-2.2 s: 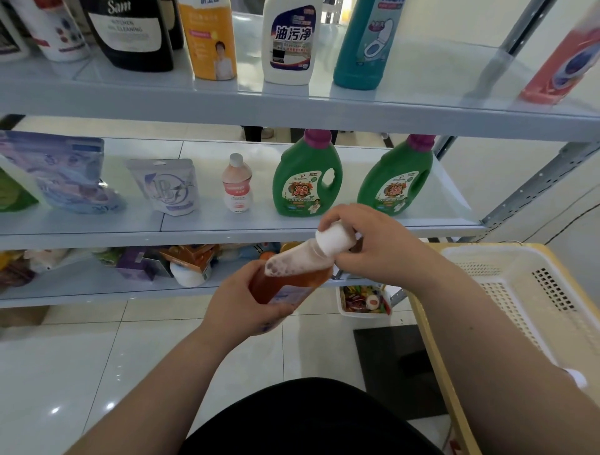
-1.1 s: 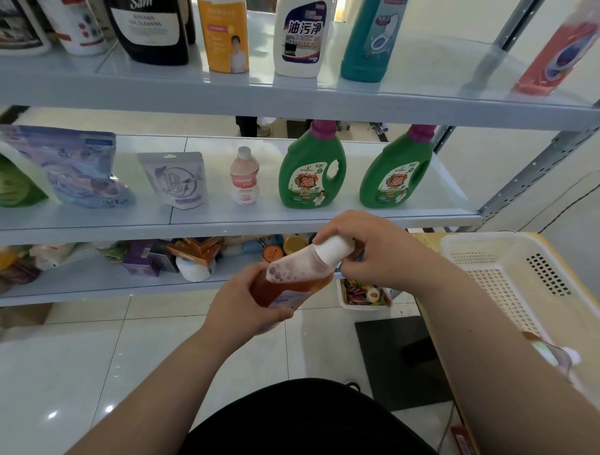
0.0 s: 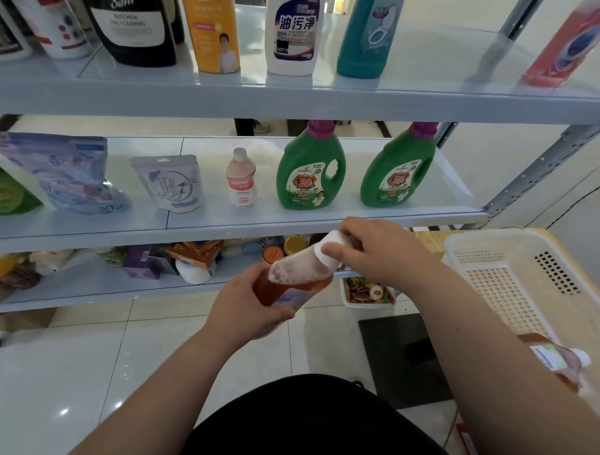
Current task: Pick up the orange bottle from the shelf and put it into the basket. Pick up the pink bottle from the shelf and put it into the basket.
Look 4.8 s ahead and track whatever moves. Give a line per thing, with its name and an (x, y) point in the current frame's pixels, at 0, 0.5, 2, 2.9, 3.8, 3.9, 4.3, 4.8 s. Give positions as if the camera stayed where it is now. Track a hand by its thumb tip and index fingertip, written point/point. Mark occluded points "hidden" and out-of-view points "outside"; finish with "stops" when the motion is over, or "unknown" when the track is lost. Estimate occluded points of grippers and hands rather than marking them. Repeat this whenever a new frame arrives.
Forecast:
orange bottle with purple label: (296, 277) (312, 272) (522, 272) (505, 278) (513, 277) stops
left hand: (299, 312)/(287, 269) (310, 305)/(299, 265) (515, 267)/(510, 247) (485, 300)/(510, 297) (496, 294)/(487, 288) (492, 284)/(485, 277) (494, 163)/(496, 150) (483, 116)/(487, 94)
right hand: (328, 248)/(333, 236) (344, 251)/(342, 234) (518, 289)/(520, 284) (514, 315)/(521, 314) (519, 326)/(511, 321) (508, 309)/(501, 306) (502, 187)/(494, 185) (544, 86)/(552, 73)

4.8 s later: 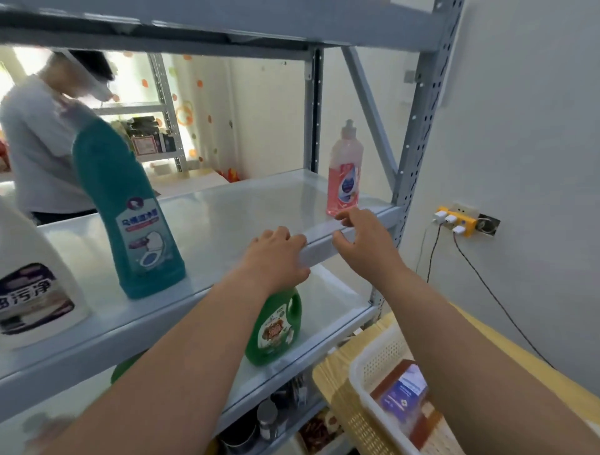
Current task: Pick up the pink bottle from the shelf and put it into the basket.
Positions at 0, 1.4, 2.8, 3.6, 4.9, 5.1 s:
pink dish soap bottle: (345, 174) (305, 314) (357, 403) (298, 426) outside outside
small white nozzle cap: (349, 129) (303, 245) (367, 334) (322, 401) (291, 445) (303, 445)
left hand: (305, 266)/(302, 242) (275, 322)/(291, 318) (337, 385)/(351, 402) outside/(298, 416) outside/(276, 454) outside/(278, 448)
right hand: (335, 231)/(336, 218) (324, 309)/(310, 304) (350, 385)/(350, 356) (306, 396)/(318, 386) (295, 452)/(280, 409) (303, 435)/(299, 418)

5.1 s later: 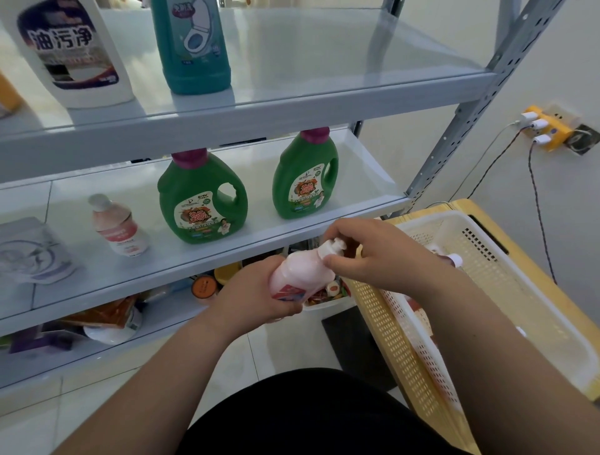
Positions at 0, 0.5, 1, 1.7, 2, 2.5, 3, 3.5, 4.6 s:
pink dish soap bottle: (303, 274) (305, 277) (300, 280) (260, 278) (246, 276) (285, 283) (379, 268) (444, 311) (442, 311)
small white nozzle cap: (332, 249) (350, 241) (332, 254) (288, 256) (276, 250) (315, 262) (394, 216) (466, 290) (471, 300)
left hand: (302, 309)/(296, 270) (306, 310)/(307, 267) (299, 314)/(294, 276) (258, 311)/(254, 277) (245, 311)/(239, 276) (280, 316)/(274, 285) (391, 253)/(380, 245) (449, 301)/(448, 291) (437, 308)/(452, 289)
right hand: (325, 258)/(323, 246) (352, 260)/(345, 232) (321, 263)/(324, 247) (273, 250)/(284, 246) (257, 257)/(272, 250) (307, 269)/(300, 253) (416, 254)/(407, 253) (461, 317)/(456, 319) (444, 314)/(463, 309)

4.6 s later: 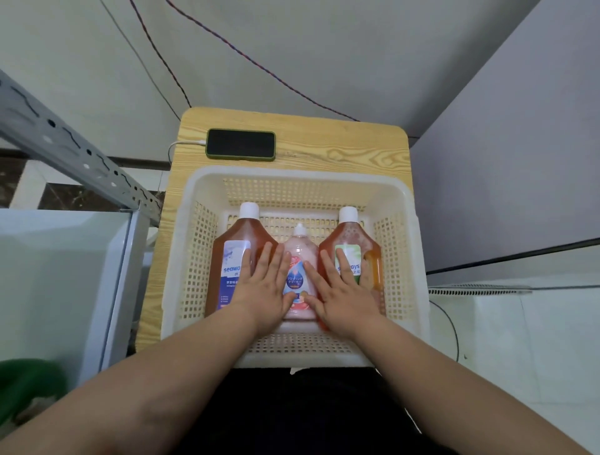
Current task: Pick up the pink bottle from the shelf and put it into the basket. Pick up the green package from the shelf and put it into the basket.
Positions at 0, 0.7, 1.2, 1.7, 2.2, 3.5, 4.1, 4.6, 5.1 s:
left hand: (295, 287)/(283, 248) (293, 445)/(261, 417) outside outside unknown
right hand: (305, 292)/(308, 258) (312, 397)/(297, 385) outside outside unknown

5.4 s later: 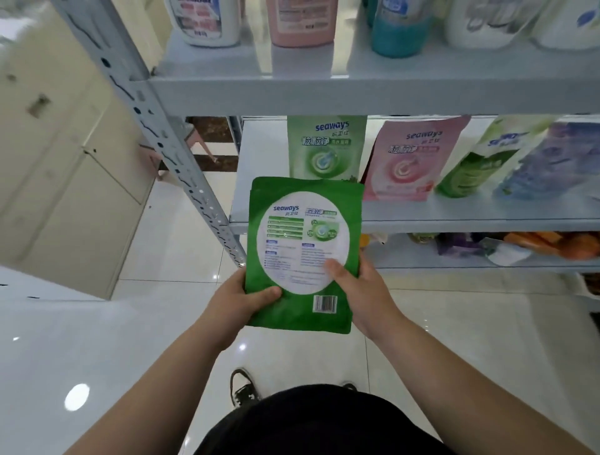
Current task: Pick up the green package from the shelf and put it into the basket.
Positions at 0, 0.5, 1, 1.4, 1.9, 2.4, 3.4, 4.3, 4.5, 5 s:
green Seaways pouch: (303, 253) (301, 263) (217, 248) (187, 249) (191, 256) (419, 289) outside outside outside outside
left hand: (277, 286)/(273, 266) (276, 288)/(270, 285) (252, 306)/(260, 316) (169, 282)/(190, 266) (187, 295)/(199, 266) (377, 316)/(376, 283) outside outside outside outside
right hand: (322, 258)/(326, 241) (318, 298)/(321, 271) (235, 295)/(241, 277) (215, 277)/(233, 248) (219, 270)/(235, 243) (409, 338)/(426, 315) outside outside outside outside

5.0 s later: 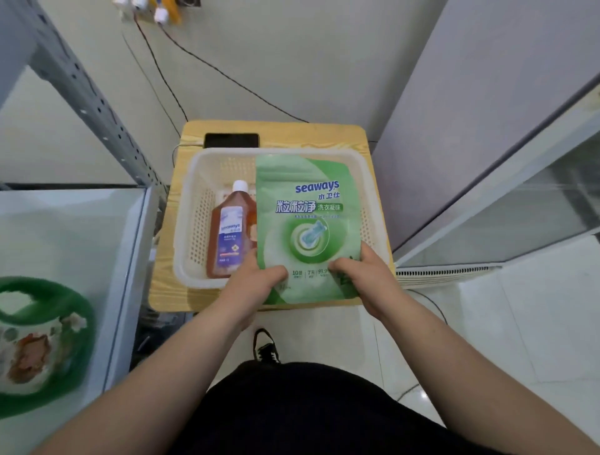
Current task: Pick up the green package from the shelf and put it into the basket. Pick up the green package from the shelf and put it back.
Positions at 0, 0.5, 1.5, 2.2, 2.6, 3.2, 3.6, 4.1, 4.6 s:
green Seaways pouch: (308, 228) (276, 211) (285, 213) hidden hidden hidden hidden hidden hidden
left hand: (286, 277)/(285, 253) (254, 242)/(251, 241) (260, 316)/(240, 303) outside outside unknown
right hand: (327, 268)/(328, 246) (294, 242)/(305, 222) (270, 284)/(258, 275) outside outside unknown

